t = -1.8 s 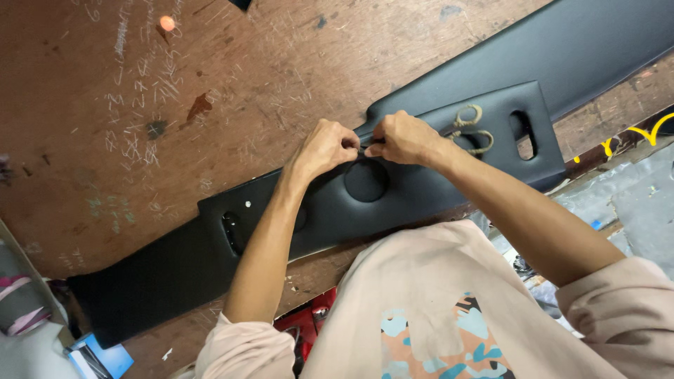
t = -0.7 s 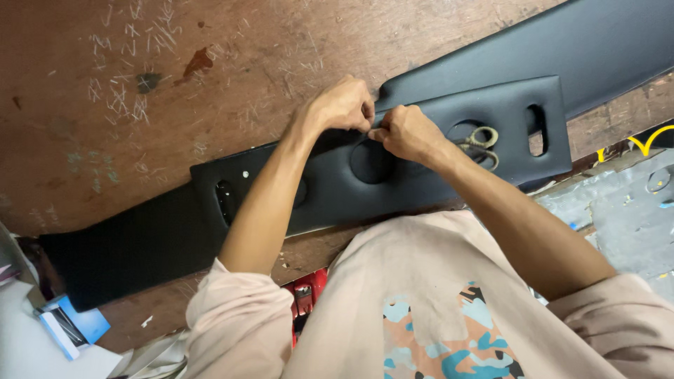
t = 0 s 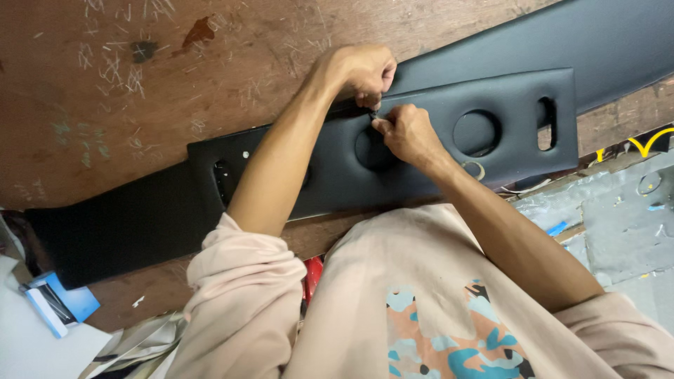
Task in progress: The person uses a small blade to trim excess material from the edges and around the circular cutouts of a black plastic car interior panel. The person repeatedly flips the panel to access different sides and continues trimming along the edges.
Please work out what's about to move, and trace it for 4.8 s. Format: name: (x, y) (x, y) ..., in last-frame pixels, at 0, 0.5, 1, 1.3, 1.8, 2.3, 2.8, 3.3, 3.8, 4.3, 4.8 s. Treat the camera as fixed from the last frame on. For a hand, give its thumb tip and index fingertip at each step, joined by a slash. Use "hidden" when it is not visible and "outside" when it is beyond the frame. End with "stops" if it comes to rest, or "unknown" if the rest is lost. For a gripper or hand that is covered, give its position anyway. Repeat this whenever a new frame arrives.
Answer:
black padded panel with cutouts: (376, 151) (380, 149) (380, 147) (376, 145) (376, 142) (383, 157) (383, 157) (383, 157) (383, 157) (360, 161) (363, 156)
metal scissors: (440, 164) (430, 165) (408, 176) (399, 175) (397, 173) (422, 177) (446, 191) (446, 190) (440, 189) (440, 201) (448, 200)
left hand: (372, 93)/(379, 92) (381, 104)/(384, 83) (387, 98)/(384, 79) (386, 96)/(383, 79) (387, 95)/(381, 77) (367, 122)/(371, 120) (373, 124)/(378, 112) (372, 114)/(369, 109) (308, 243)/(310, 246) (368, 203)/(371, 202) (372, 199)/(373, 199)
right hand: (374, 120)/(385, 123) (382, 118)/(392, 127) (385, 112)/(386, 136) (381, 114)/(382, 131) (383, 106)/(379, 126) (404, 121)/(409, 136) (406, 147)/(415, 159) (405, 146)/(412, 158) (401, 146)/(408, 158) (401, 156)/(405, 166) (394, 172)/(401, 177)

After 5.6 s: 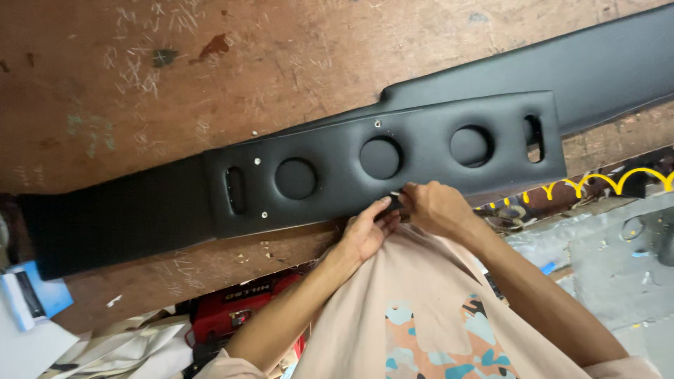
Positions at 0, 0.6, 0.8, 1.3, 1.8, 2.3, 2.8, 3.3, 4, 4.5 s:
black padded panel with cutouts: (381, 158) (384, 158) (386, 158) (385, 155) (389, 157) (392, 147) (389, 140) (393, 135) stops
metal scissors: (463, 211) (464, 216) (463, 218) (453, 209) (480, 209) (446, 215) (451, 221) (452, 221) (457, 217) (474, 208)
left hand: (388, 200)/(389, 200) (391, 201)/(391, 201) (392, 201)/(394, 202) (386, 206)/(388, 201) (392, 205)/(393, 204) (399, 198)/(399, 194) (398, 197)/(402, 192) stops
right hand: (402, 196)/(409, 193) (403, 207)/(413, 203) (402, 201)/(411, 202) (397, 203)/(404, 199) (417, 203)/(424, 206) (411, 192)/(415, 199) (407, 183)/(416, 192) (409, 180)/(419, 191) (409, 181)/(421, 190) (410, 183)/(423, 184)

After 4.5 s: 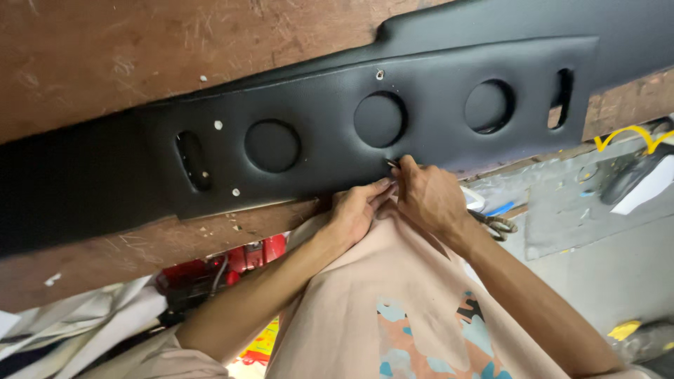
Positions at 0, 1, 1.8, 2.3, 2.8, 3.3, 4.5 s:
black padded panel with cutouts: (380, 119) (393, 116) (388, 112) (379, 110) (374, 115) (391, 106) (385, 96)
metal scissors: (461, 208) (484, 145) (424, 65) (397, 66) (422, 65) (496, 80) (439, 61)
left hand: (385, 182)/(387, 176) (385, 180)/(387, 174) (396, 170)/(393, 162) (393, 173)/(388, 164) (383, 164)/(375, 153) (388, 162)/(385, 154) (393, 153)/(386, 150)
right hand: (396, 175)/(409, 176) (395, 170)/(406, 158) (407, 144)/(405, 135) (394, 142)/(391, 135) (408, 135)/(400, 132) (422, 130)/(429, 120) (400, 140)/(409, 129)

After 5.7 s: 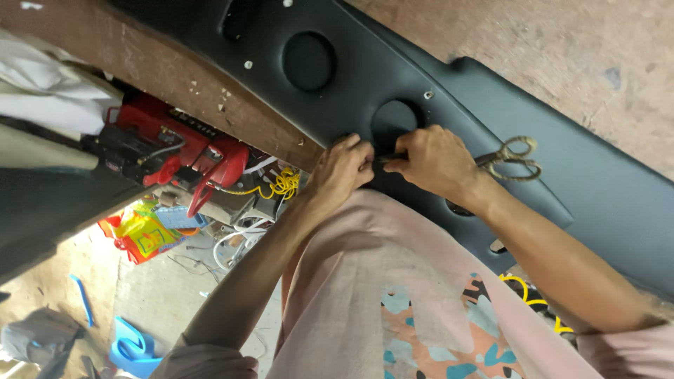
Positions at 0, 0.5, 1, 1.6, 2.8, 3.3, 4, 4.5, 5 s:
black padded panel with cutouts: (396, 123) (397, 117) (398, 122) (397, 124) (387, 102) (372, 119) (370, 117) (374, 109) (365, 99)
metal scissors: (474, 161) (465, 147) (461, 170) (451, 204) (428, 204) (393, 224) (380, 222) (387, 219) (435, 253)
left hand: (368, 166)/(366, 160) (368, 166)/(366, 160) (369, 167)/(369, 158) (369, 165)/(372, 158) (370, 151)/(377, 146) (361, 155)/(367, 153) (359, 156)/(362, 155) (363, 148)/(370, 143) (207, 124)/(225, 119)
right hand: (386, 167)/(402, 157) (379, 165)/(397, 159) (380, 165)/(399, 166) (384, 173)/(396, 175) (378, 162)/(393, 166) (356, 175)/(369, 182) (354, 169)/(369, 172) (358, 164)/(366, 171) (442, 205)/(439, 210)

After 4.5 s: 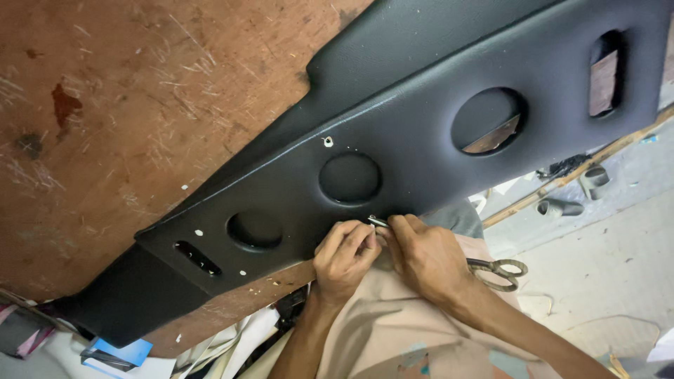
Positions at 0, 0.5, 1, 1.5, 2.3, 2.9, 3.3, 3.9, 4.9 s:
black padded panel with cutouts: (350, 178) (335, 180) (323, 193) (372, 221) (362, 184) (368, 175) (378, 171) (370, 170) (422, 172)
metal scissors: (458, 259) (548, 235) (575, 169) (634, 142) (642, 103) (578, 87) (577, 89) (580, 89) (590, 79)
left hand: (372, 227)/(370, 225) (269, 308)/(275, 291) (491, 119)/(481, 76) (594, 123)/(575, 89) (519, 62)/(494, 24) (519, 47)/(498, 30) (533, 45)/(514, 23) (525, 45)/(494, 29) (527, 37)/(505, 25)
right hand: (384, 235)/(397, 233) (503, 182)/(506, 183) (522, 143)/(523, 137) (574, 129)/(572, 112) (609, 66)/(587, 80) (538, 51)/(535, 63) (539, 51)/(526, 66) (540, 55)/(528, 72) (538, 42)/(535, 54)

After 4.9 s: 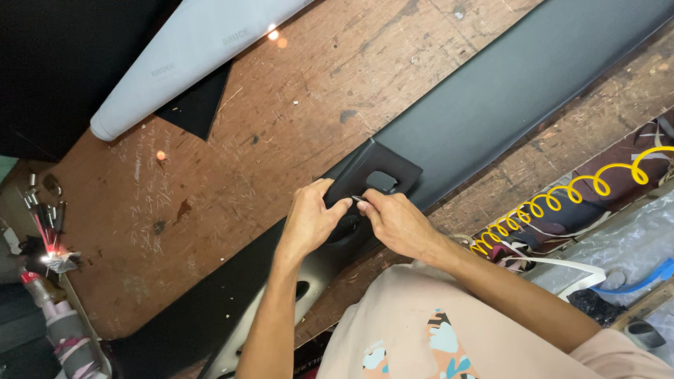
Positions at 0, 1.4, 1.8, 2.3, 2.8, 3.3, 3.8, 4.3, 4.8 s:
black padded panel with cutouts: (300, 286) (316, 308) (319, 306) (330, 307) (335, 305) (333, 308) (317, 314) (303, 320) (296, 324)
metal scissors: (405, 225) (399, 223) (414, 237) (405, 245) (398, 239) (389, 234) (388, 234) (391, 242) (397, 247)
left hand: (349, 201)/(340, 193) (339, 180)/(359, 167) (344, 191)/(346, 164) (337, 183)/(341, 158) (343, 179)/(346, 152) (341, 178)/(347, 155) (339, 184)/(352, 166) (343, 191)/(361, 176) (351, 194)/(372, 179)
right hand: (360, 203)/(368, 208) (352, 203)/(364, 219) (353, 206)/(359, 226) (359, 212)/(361, 222) (356, 203)/(358, 217) (357, 200)/(356, 207) (360, 206)/(361, 210) (365, 212)/(367, 215) (369, 217)/(372, 218)

